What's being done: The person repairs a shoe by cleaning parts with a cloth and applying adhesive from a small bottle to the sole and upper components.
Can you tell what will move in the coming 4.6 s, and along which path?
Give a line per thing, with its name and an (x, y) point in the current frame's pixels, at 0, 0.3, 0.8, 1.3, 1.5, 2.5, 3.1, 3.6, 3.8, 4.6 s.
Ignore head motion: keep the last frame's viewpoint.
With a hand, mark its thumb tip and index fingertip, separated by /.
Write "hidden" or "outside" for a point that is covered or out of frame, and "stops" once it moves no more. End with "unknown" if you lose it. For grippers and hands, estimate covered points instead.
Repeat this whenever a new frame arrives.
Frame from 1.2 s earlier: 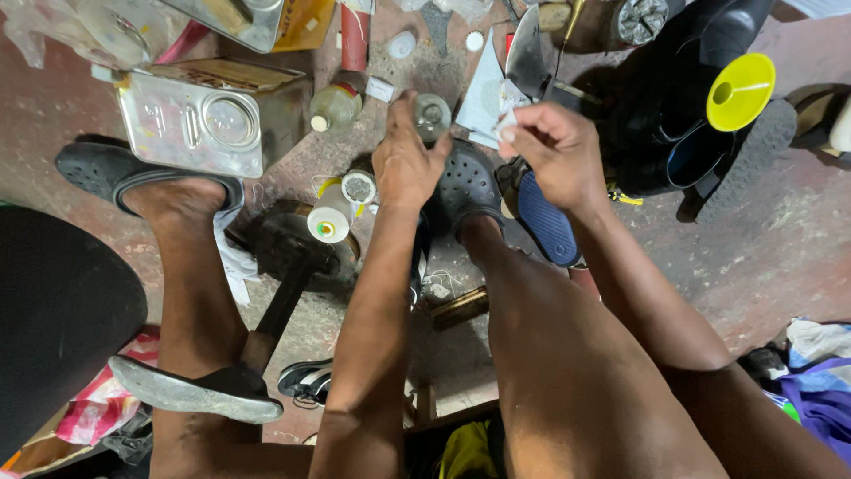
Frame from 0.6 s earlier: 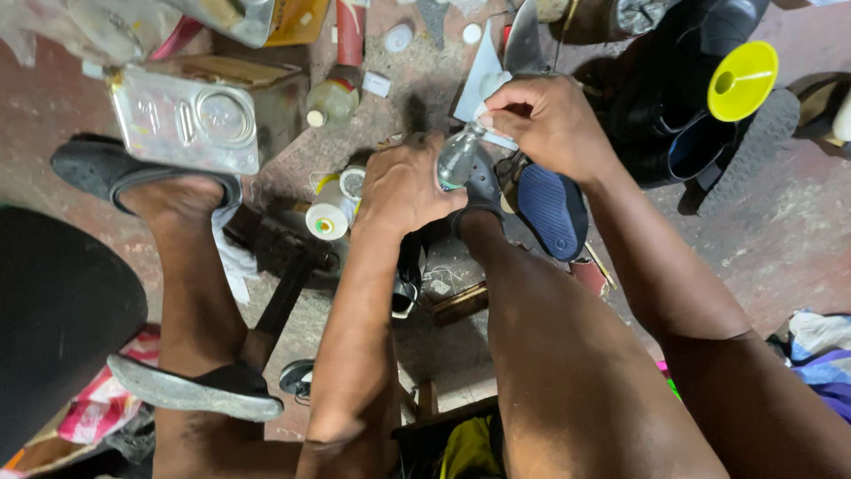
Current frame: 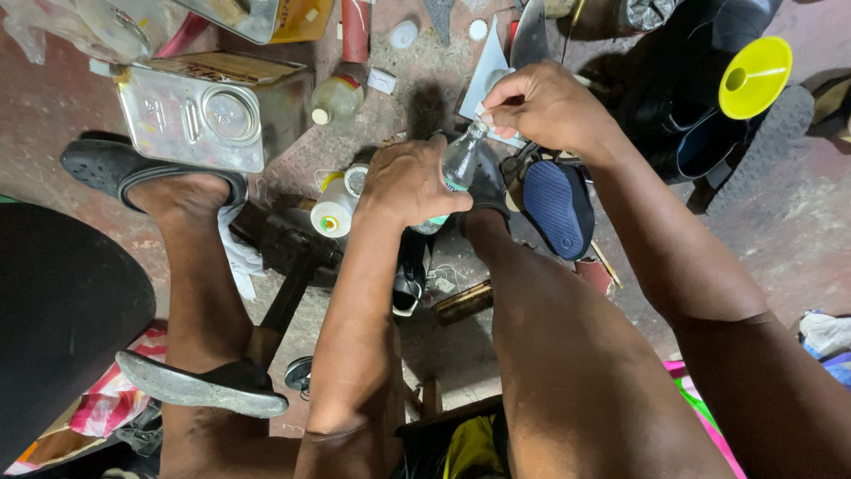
small clear glass bottle: (456, 165) (457, 165) (460, 162) (452, 133) (440, 109) (398, 67) stops
small white cloth wad: (488, 114) (489, 115) (492, 115) (508, 95) (537, 106) (557, 187) (746, 228) (596, 473) outside outside
black sneaker with white trim: (410, 271) (410, 271) (410, 271) (410, 271) (410, 271) (425, 257) outside outside outside outside
left hand: (463, 203)/(436, 161) (462, 202)/(438, 158) (461, 200)/(438, 155) (457, 158)/(439, 107) (453, 133)/(426, 80) (434, 231)/(418, 180) outside/(373, 472) outside outside outside
right hand: (489, 118)/(483, 112) (488, 118)/(484, 110) (490, 119)/(487, 111) (511, 99)/(505, 94) (535, 109)/(530, 103) (560, 189)/(556, 186) (753, 229)/(755, 237) outside/(604, 476) outside outside

